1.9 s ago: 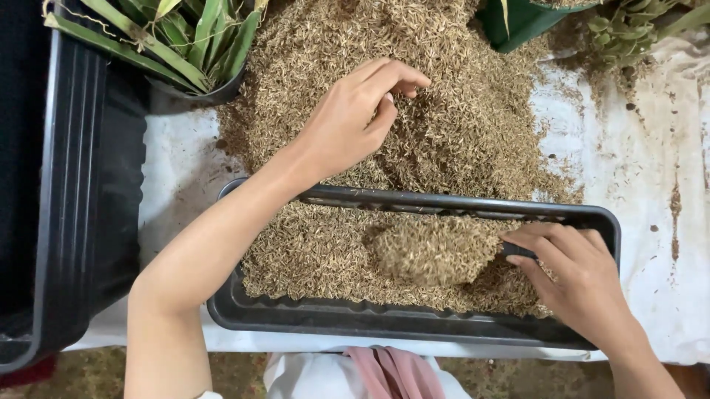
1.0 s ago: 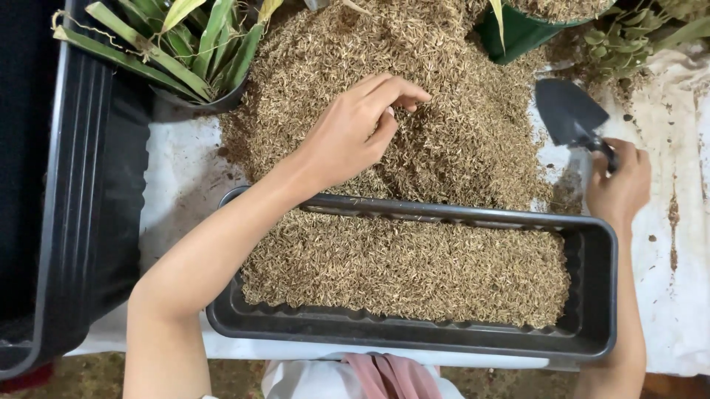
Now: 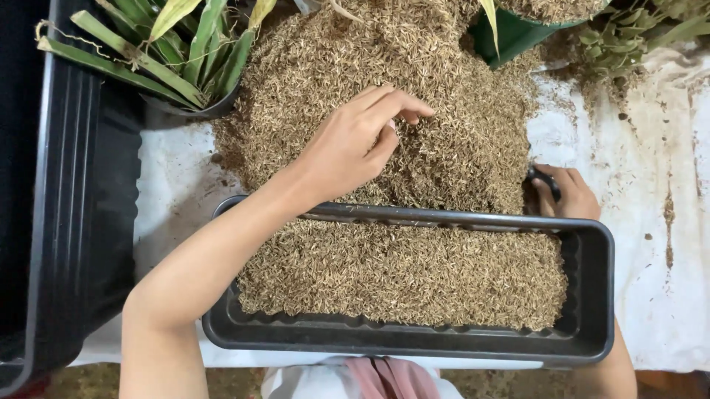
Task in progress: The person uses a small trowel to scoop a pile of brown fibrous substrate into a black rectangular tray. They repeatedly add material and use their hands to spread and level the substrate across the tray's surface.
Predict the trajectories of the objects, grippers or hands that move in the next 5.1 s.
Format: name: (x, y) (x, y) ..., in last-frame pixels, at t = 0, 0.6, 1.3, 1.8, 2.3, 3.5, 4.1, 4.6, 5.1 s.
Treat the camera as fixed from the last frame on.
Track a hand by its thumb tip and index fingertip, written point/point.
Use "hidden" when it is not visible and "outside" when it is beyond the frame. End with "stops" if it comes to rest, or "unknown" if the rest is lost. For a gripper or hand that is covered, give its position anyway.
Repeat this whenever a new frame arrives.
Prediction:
small black hand trowel: (528, 170) (535, 159) (555, 149) (589, 155) (575, 248) (531, 176) stops
right hand: (536, 181)/(538, 168) (545, 161)/(544, 151) (577, 156)/(575, 147) (610, 166)/(610, 152) (607, 262)/(601, 243) (624, 191)/(608, 169) (513, 321)/(506, 263) (456, 340)/(437, 273) (362, 327)/(322, 290)

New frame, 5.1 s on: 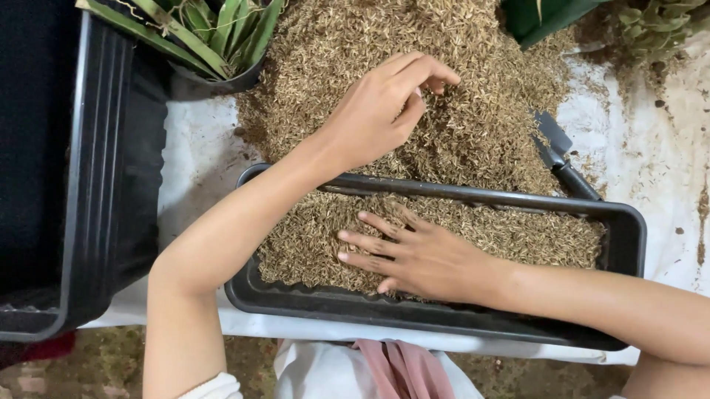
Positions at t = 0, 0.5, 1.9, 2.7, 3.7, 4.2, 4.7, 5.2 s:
left hand: (415, 99)/(452, 85) (414, 98)/(451, 86) (418, 107)/(453, 94) (404, 86)/(441, 68) (411, 93)/(443, 82) (412, 94)/(445, 83) (412, 97)/(446, 84) (414, 101)/(449, 88)
right hand: (379, 299)/(341, 260) (307, 294)/(274, 246) (394, 298)/(362, 246) (298, 286)/(273, 237) (299, 303)/(263, 261) (314, 303)/(276, 250) (360, 288)/(328, 233) (393, 304)/(356, 272)

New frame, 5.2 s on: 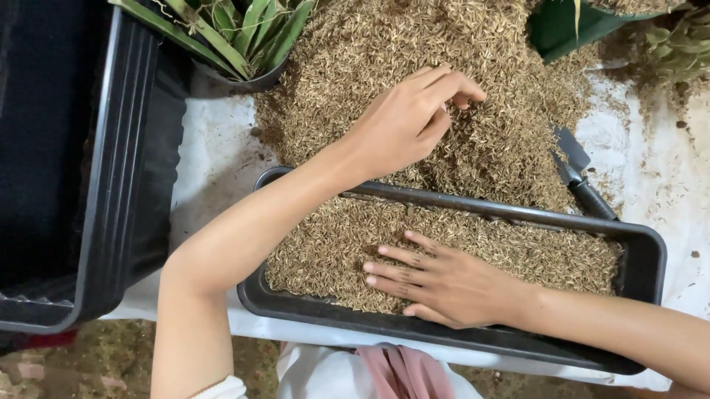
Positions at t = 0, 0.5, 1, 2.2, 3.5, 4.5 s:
left hand: (441, 111)/(479, 101) (444, 115)/(479, 104) (444, 115)/(483, 104) (511, 297)/(559, 270) (558, 364)/(593, 329) (570, 332)/(600, 293)
right hand: (406, 314)/(370, 280) (447, 316)/(420, 262) (477, 291)/(472, 232) (687, 228)/(684, 181) (671, 208)/(683, 155) (668, 209)/(683, 156)

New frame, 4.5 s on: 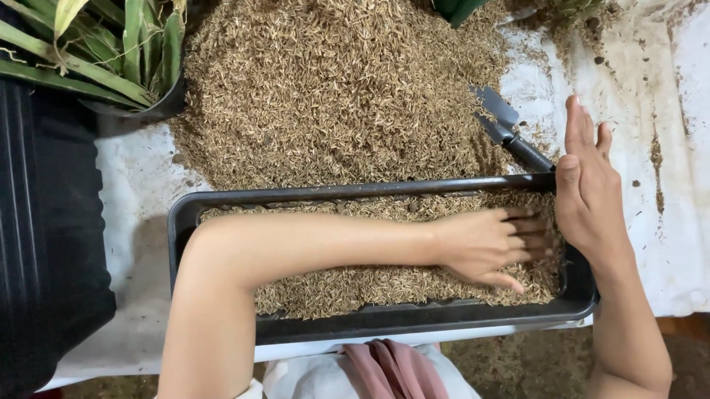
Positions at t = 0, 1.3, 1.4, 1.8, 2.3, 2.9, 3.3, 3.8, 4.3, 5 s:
left hand: (521, 294)/(547, 247) (473, 295)/(510, 257) (460, 295)/(498, 257) (429, 328)/(471, 298) (432, 284)/(467, 236) (431, 303)/(469, 268) (452, 287)/(489, 241) (506, 268)/(528, 217) (532, 287)/(560, 243) (516, 305)/(551, 285)

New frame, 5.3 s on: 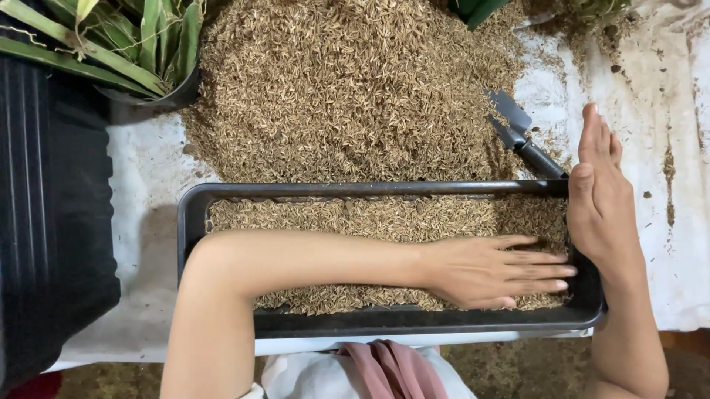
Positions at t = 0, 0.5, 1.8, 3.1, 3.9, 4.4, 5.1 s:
left hand: (514, 306)/(553, 282) (459, 311)/(502, 287) (454, 291)/(495, 257) (469, 278)/(512, 242) (459, 312)/(502, 283) (484, 298)/(530, 261) (536, 265)/(566, 222)

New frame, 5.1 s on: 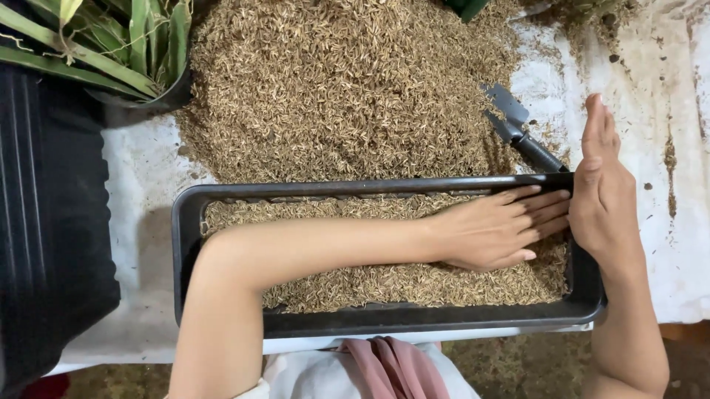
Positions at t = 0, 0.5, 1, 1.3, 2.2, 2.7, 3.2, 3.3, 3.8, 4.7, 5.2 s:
left hand: (535, 260)/(566, 216) (546, 282)/(571, 237) (518, 306)/(555, 293) (489, 310)/(537, 283) (402, 278)/(440, 245) (340, 155)/(372, 151) (340, 142)/(363, 135) (342, 141)/(364, 132) (333, 126)/(354, 112) (330, 116)/(345, 99) (331, 118)/(345, 102)
right hand: (588, 161)/(600, 99) (584, 161)/(600, 99) (582, 162)/(596, 100) (581, 164)/(596, 102) (559, 168)/(579, 104) (372, 274)/(339, 242) (311, 312)/(270, 287) (308, 308)/(265, 286) (295, 310)/(252, 289) (236, 288)/(247, 245) (245, 315)/(213, 279)

